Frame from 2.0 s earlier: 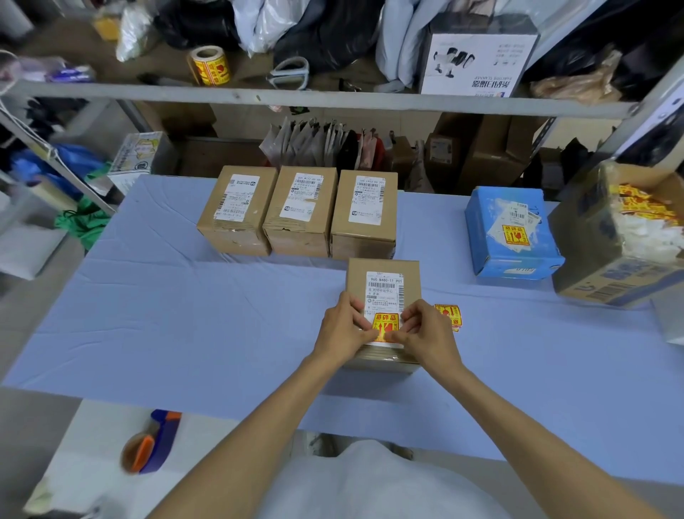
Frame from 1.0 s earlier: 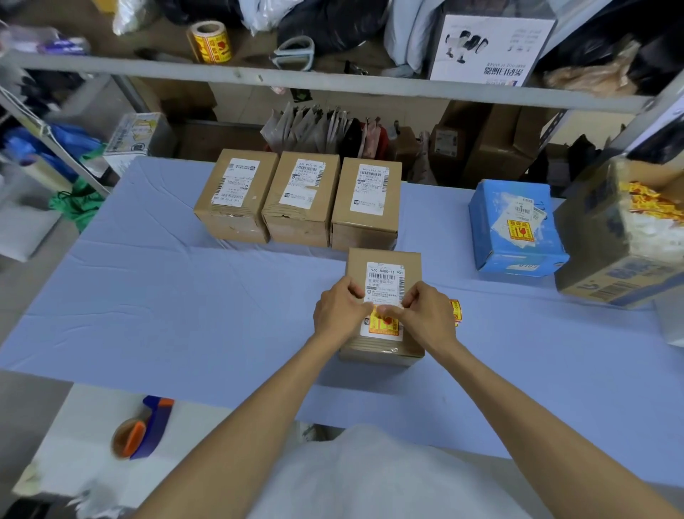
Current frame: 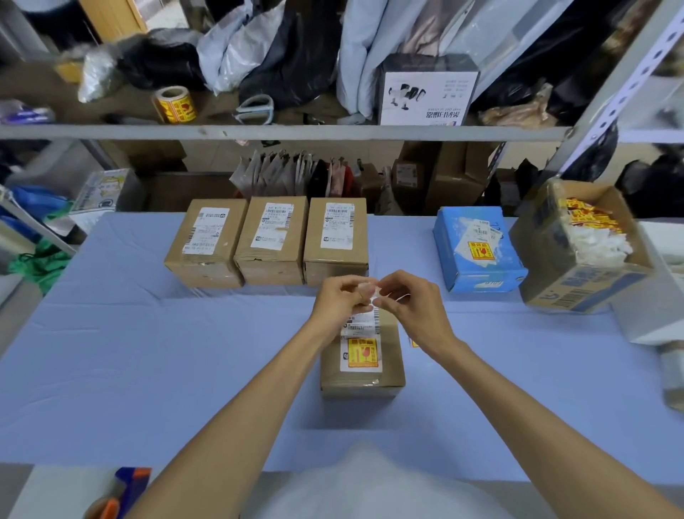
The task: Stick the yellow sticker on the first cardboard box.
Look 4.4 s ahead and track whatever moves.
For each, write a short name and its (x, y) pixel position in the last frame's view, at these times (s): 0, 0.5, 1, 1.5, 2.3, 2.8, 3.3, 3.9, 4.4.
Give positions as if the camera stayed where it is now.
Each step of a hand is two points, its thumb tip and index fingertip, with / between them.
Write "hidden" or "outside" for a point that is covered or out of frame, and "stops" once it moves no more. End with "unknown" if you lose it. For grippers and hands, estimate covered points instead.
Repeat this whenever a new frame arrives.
brown cardboard box with white label: (361, 345) (361, 345) (361, 345) (361, 345) (361, 345) (361, 345) (360, 337) (427, 303) (417, 241)
yellow and red sticker: (362, 352) (362, 352) (362, 352) (362, 352) (362, 352) (362, 352) (363, 355) (434, 320) (421, 251)
white sticker backing paper: (375, 293) (414, 282) (498, 280) hidden hidden hidden hidden hidden hidden
left hand: (373, 286)/(375, 282) (412, 279)/(411, 280) (490, 277)/(495, 282) (588, 242)/(586, 238) (466, 234)/(462, 231) (341, 300)/(332, 278) (353, 347)/(323, 318) (424, 316)/(390, 280) (414, 250)/(384, 225)
right hand: (373, 299)/(377, 291) (417, 278)/(414, 281) (503, 277)/(504, 284) (612, 251)/(624, 250) (533, 238)/(537, 231) (408, 298)/(413, 286) (371, 351)/(388, 324) (438, 311)/(459, 287) (427, 245)/(443, 234)

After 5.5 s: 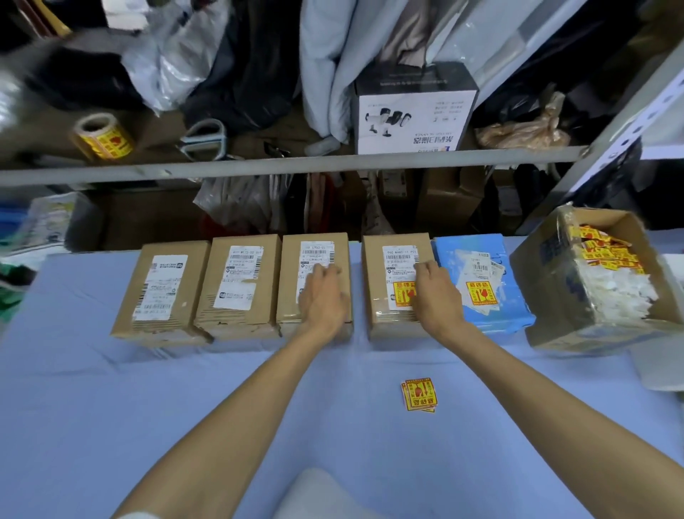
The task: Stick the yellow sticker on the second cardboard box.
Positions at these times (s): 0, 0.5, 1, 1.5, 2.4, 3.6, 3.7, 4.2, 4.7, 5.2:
brown cardboard box with white label: (314, 284) (317, 282) (322, 278) (322, 337) (347, 423) (348, 437) stops
yellow and red sticker: (420, 394) (420, 394) (420, 394) (420, 394) (420, 394) (429, 385) (414, 390) (379, 386) stops
left hand: (339, 294)/(336, 270) (311, 302)/(275, 269) (305, 297)/(291, 260) (297, 363)/(289, 321) (327, 454)/(303, 399) (335, 412)/(317, 371) (361, 398)/(348, 363) (366, 382)/(363, 378) (362, 394)/(363, 392) (354, 398)/(361, 401)
right hand: (419, 293)/(419, 268) (328, 300)/(344, 279) (324, 304)/(353, 260) (327, 374)/(346, 320) (368, 446)/(383, 398) (428, 388)/(438, 385) (415, 397)/(422, 391) (374, 402)/(378, 387) (376, 390)/(372, 382) (373, 389)/(370, 378)

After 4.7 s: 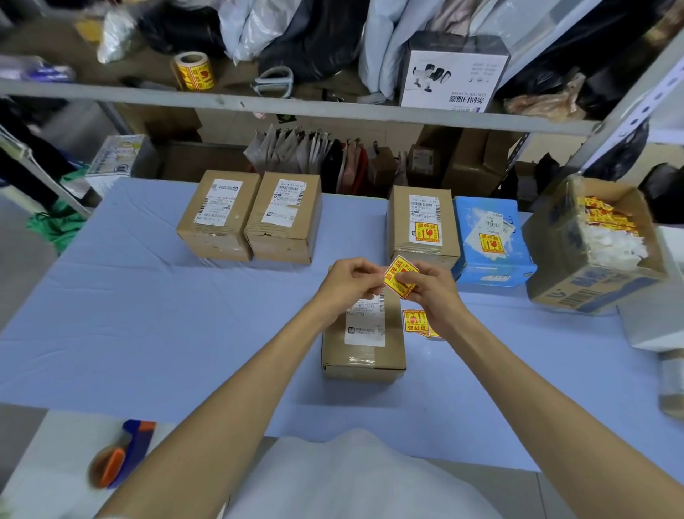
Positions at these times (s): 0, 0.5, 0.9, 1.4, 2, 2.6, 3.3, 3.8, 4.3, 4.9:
yellow and red sticker: (401, 275) (398, 277) (387, 284) (382, 279) (385, 277) (386, 276) (380, 280) (382, 274) (378, 281) (373, 293)
left hand: (384, 274)/(385, 273) (377, 278)/(382, 283) (383, 282)/(387, 286) (375, 271)/(376, 280) (359, 276)/(352, 277) (362, 262)/(366, 270) (336, 280)/(353, 277) (385, 277)/(378, 268) (377, 274)/(371, 269) (361, 296)/(360, 284)
right hand: (395, 276)/(393, 270) (393, 277)/(390, 270) (387, 279)/(385, 277) (395, 274)/(389, 276) (401, 270)/(394, 273) (407, 269)/(401, 273) (400, 272)/(393, 277) (391, 262)/(379, 268) (389, 280)/(390, 276) (381, 293)/(386, 288)

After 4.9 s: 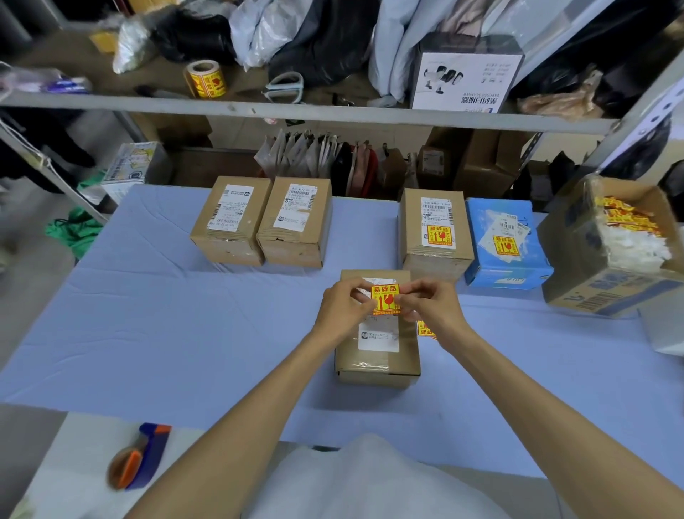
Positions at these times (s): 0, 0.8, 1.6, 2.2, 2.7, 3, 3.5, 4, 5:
yellow and red sticker: (386, 299) (380, 334) stops
white sticker backing paper: hidden hidden hidden hidden hidden hidden (382, 278) (395, 274) (514, 273)
left hand: (374, 301)/(373, 290) (376, 338)/(362, 321) (378, 338)/(360, 318) (369, 328)/(357, 315) (355, 318)/(356, 315) (348, 313)/(353, 296) (380, 278)/(377, 274) (393, 278)/(397, 268) (507, 267)/(509, 271)
right hand: (394, 298)/(400, 293) (382, 343)/(397, 330) (382, 344)/(399, 332) (388, 331)/(403, 326) (389, 311)/(405, 315) (398, 316)/(404, 314) (383, 284)/(380, 277) (395, 271)/(398, 278) (511, 273)/(513, 271)

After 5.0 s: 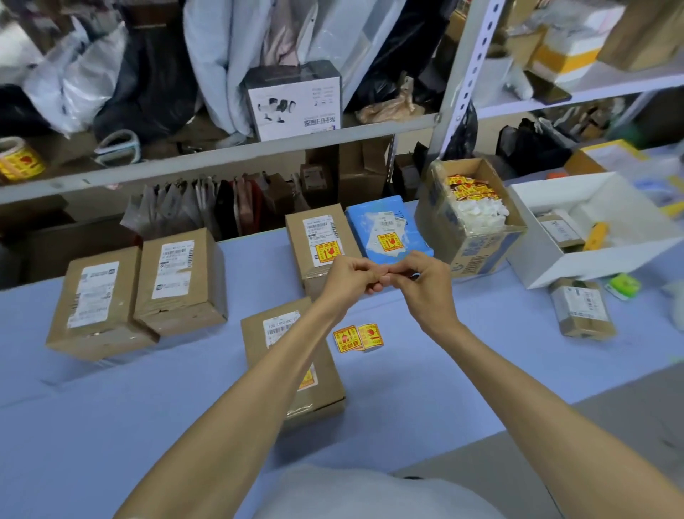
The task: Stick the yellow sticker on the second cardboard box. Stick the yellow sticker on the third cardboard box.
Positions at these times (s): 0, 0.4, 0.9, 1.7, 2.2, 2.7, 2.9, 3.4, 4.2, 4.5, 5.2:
brown cardboard box with white label: (291, 358) (291, 358) (291, 358) (291, 358) (292, 362) (282, 352) (271, 333) (254, 262) stops
yellow and red sticker: (307, 378) (307, 378) (307, 378) (307, 378) (297, 374) (287, 363) (274, 336) (257, 267) stops
left hand: (382, 270)/(386, 273) (447, 232)/(451, 231) (465, 203)/(460, 193) (302, 304)/(297, 293) (277, 377)/(248, 344) (276, 371)/(238, 338) (261, 349)/(228, 316) (246, 277)/(220, 245) (227, 277)/(215, 253) (148, 294)/(140, 281) (155, 287)/(139, 265)
right hand: (386, 275)/(386, 273) (463, 240)/(460, 237) (493, 202)/(483, 187) (336, 291)/(328, 291) (308, 359)/(315, 331) (287, 360)/(303, 319) (274, 332)/(288, 302) (258, 265)/(270, 245) (262, 272)/(266, 254) (225, 278)/(225, 264) (177, 283)/(205, 250)

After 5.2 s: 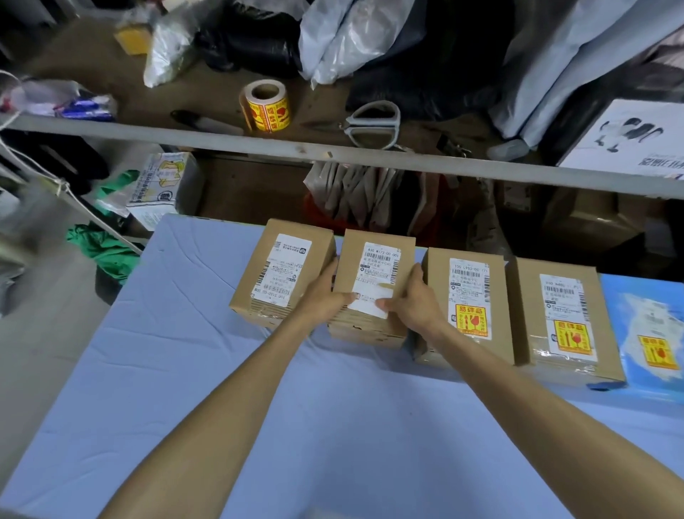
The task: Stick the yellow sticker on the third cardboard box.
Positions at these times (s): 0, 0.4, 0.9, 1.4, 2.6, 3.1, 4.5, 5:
brown cardboard box with white label: (372, 286) (372, 301) (371, 410) (475, 466) (498, 471) stops
left hand: (354, 295)/(340, 258) (350, 315)/(336, 271) (350, 442)/(324, 382) (461, 505)/(429, 430) (492, 484)/(460, 416) (568, 466)/(559, 449) (560, 461)/(563, 465) (574, 468)/(565, 458)
right hand: (378, 300)/(413, 267) (376, 321)/(405, 287) (382, 447)/(402, 392) (494, 511)/(515, 448) (584, 471)/(594, 468) (579, 466)/(580, 452) (565, 454)/(559, 428) (571, 473)/(554, 456)

